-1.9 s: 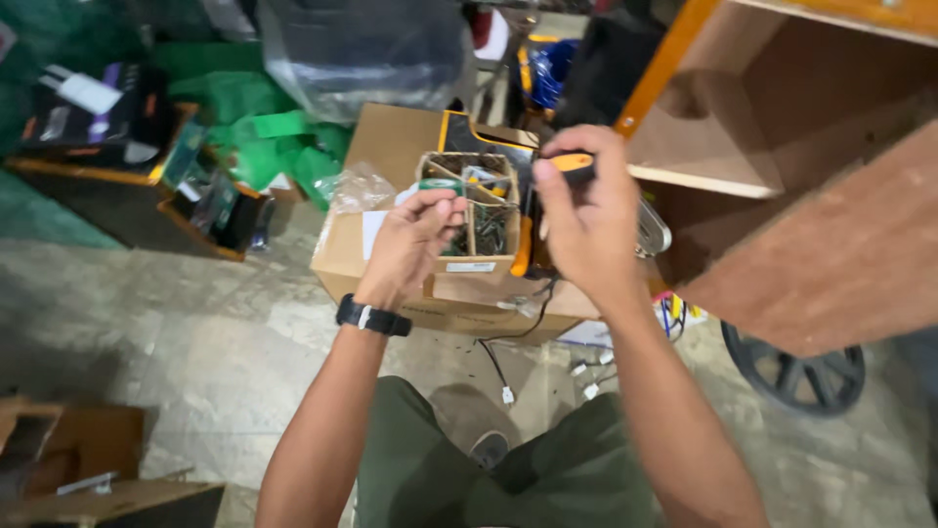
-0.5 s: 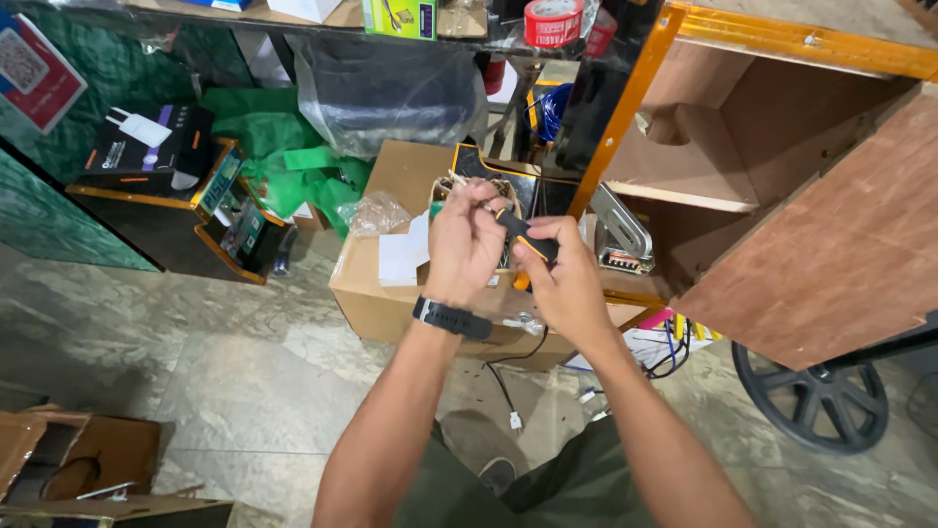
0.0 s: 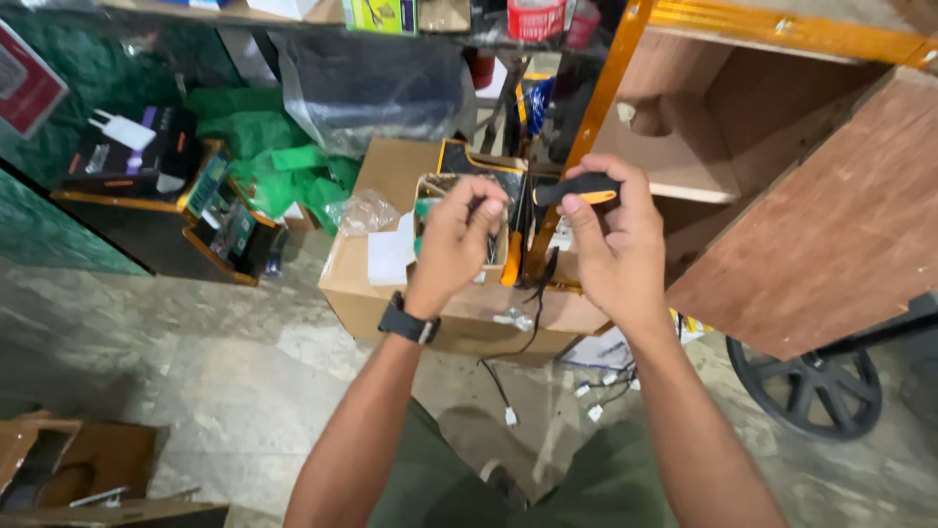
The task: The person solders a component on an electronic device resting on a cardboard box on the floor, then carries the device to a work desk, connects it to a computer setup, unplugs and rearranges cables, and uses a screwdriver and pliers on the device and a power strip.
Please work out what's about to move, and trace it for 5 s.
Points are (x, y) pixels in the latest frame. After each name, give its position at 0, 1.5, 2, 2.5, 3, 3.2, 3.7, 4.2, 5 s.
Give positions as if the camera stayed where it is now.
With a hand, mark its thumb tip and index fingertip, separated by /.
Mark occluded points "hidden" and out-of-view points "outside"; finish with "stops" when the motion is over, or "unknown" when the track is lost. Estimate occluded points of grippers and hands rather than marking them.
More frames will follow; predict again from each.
black and orange screwdriver: (572, 191) (551, 204) (658, 214) (689, 255) (656, 264) (659, 267) (693, 280) (672, 263) (674, 252)
left hand: (499, 202)/(500, 202) (468, 207)/(465, 199) (527, 229)/(528, 222) (612, 300)/(618, 292) (602, 270)/(609, 262) (603, 264)/(619, 252) stops
right hand: (568, 200)/(584, 166) (526, 212)/(572, 162) (616, 223)/(681, 177) (669, 262)/(708, 232) (644, 270)/(667, 246) (647, 273)/(672, 253) (671, 278)/(705, 267) (658, 264)/(691, 246) (654, 252)/(693, 226)

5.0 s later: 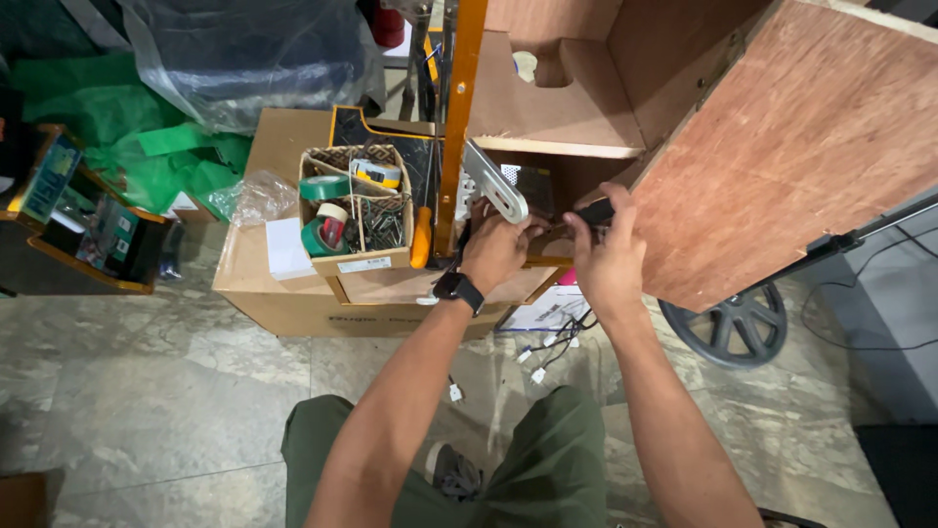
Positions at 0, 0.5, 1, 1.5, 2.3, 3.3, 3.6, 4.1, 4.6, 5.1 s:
black and orange screwdriver: (589, 214) (580, 226) (581, 228) (580, 228) (575, 215) (570, 219) (565, 215) (566, 223) (561, 222) (574, 223)
left hand: (525, 233)/(540, 224) (522, 248)/(531, 221) (521, 249)/(532, 225) (520, 248)/(534, 222) (531, 243)/(543, 234) (527, 266)/(544, 229) (521, 260)/(544, 230) (519, 258)/(549, 229) (523, 256)/(548, 233) (519, 263)/(532, 211)
right hand: (570, 215)/(605, 185) (566, 228)/(591, 209) (565, 229)/(591, 208) (566, 227)/(590, 205) (580, 227)/(575, 201) (568, 214)/(590, 211) (579, 225)/(568, 206) (566, 228)/(580, 208) (566, 216)/(580, 218) (583, 234)/(585, 217)

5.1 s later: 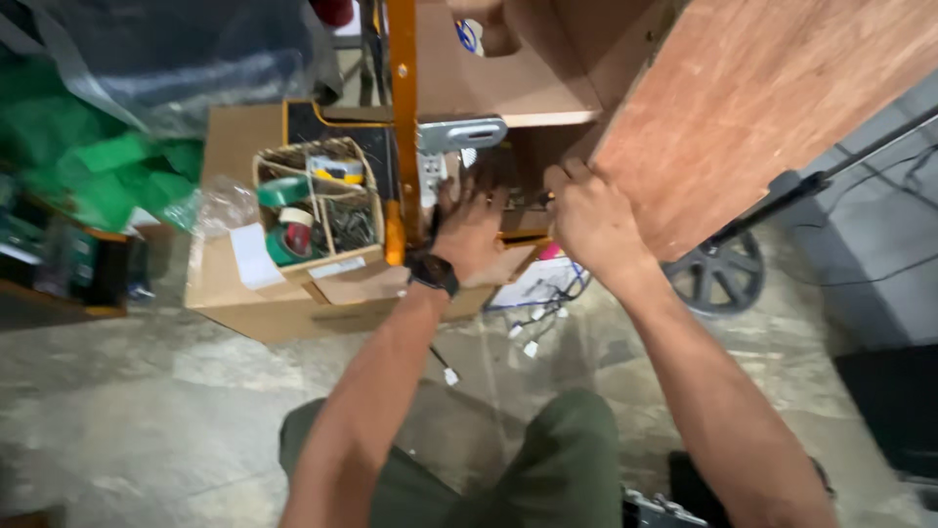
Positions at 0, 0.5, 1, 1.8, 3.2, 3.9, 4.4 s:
left hand: (496, 243)/(504, 188) (517, 244)/(505, 190) (525, 243)/(506, 188) (532, 246)/(508, 189) (524, 248)/(511, 189) (512, 241)/(511, 187) (534, 244)/(514, 186)
right hand: (555, 208)/(556, 190) (553, 211)/(548, 187) (545, 205)/(543, 186) (541, 184)/(556, 182) (537, 203)/(556, 196) (554, 216)/(548, 201) (554, 215)/(549, 194)

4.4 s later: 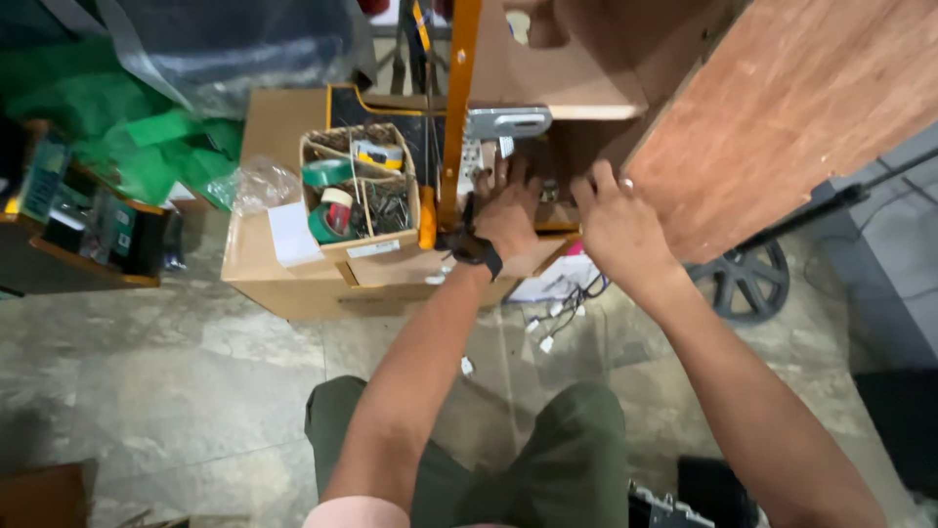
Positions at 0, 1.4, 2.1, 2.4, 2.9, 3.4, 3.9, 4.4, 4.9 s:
left hand: (560, 237)/(543, 178) (536, 227)/(540, 170) (526, 227)/(538, 168) (527, 229)/(541, 167) (520, 230)/(537, 173) (528, 229)/(545, 159) (525, 230)/(541, 160) (534, 224)/(541, 161) (530, 222)/(541, 160)
right hand: (585, 207)/(581, 185) (580, 216)/(581, 197) (585, 209)/(584, 192) (576, 206)/(601, 195) (582, 208)/(606, 195) (574, 193)/(591, 189) (569, 207)/(584, 195) (577, 204)/(583, 189) (567, 200)/(593, 178)

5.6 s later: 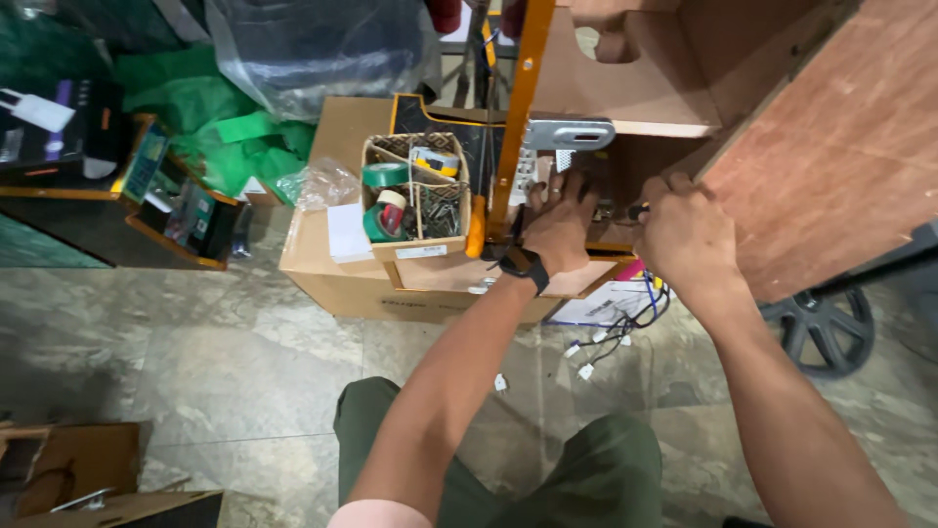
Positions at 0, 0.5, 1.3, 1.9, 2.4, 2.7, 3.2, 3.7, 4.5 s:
black and orange screwdriver: (639, 211) (634, 207) (622, 217) (580, 314) (586, 486) outside outside outside outside
left hand: (589, 240)/(597, 189) (584, 249)/(593, 193) (582, 255)/(593, 208) (584, 326)/(601, 280) (594, 509)/(599, 507) outside outside outside outside
right hand: (647, 220)/(653, 201) (631, 215)/(644, 190) (625, 229)/(632, 209) (580, 319)/(598, 307) outside outside outside outside outside

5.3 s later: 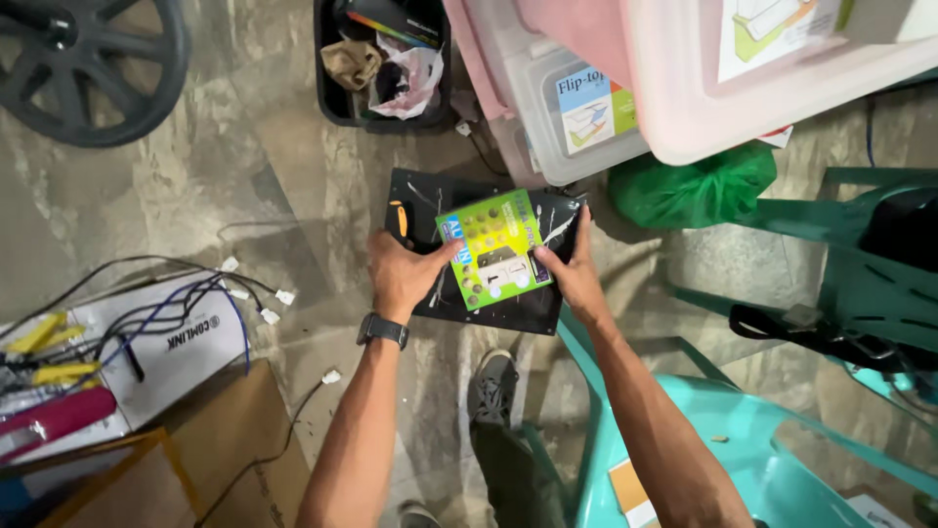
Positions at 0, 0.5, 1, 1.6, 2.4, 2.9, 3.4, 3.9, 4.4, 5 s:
black and orange screwdriver: (399, 224) (407, 242) (365, 334) hidden hidden hidden hidden hidden hidden hidden
green product box: (494, 249) (492, 284) outside hidden hidden hidden hidden hidden hidden hidden
black metal case: (481, 257) (473, 288) (445, 439) outside hidden hidden outside outside hidden hidden
left hand: (458, 242)/(401, 239) (457, 267)/(403, 255) (441, 397)/(345, 346) unknown
right hand: (531, 243)/(583, 194) (528, 292)/(584, 250) outside/(666, 462) unknown

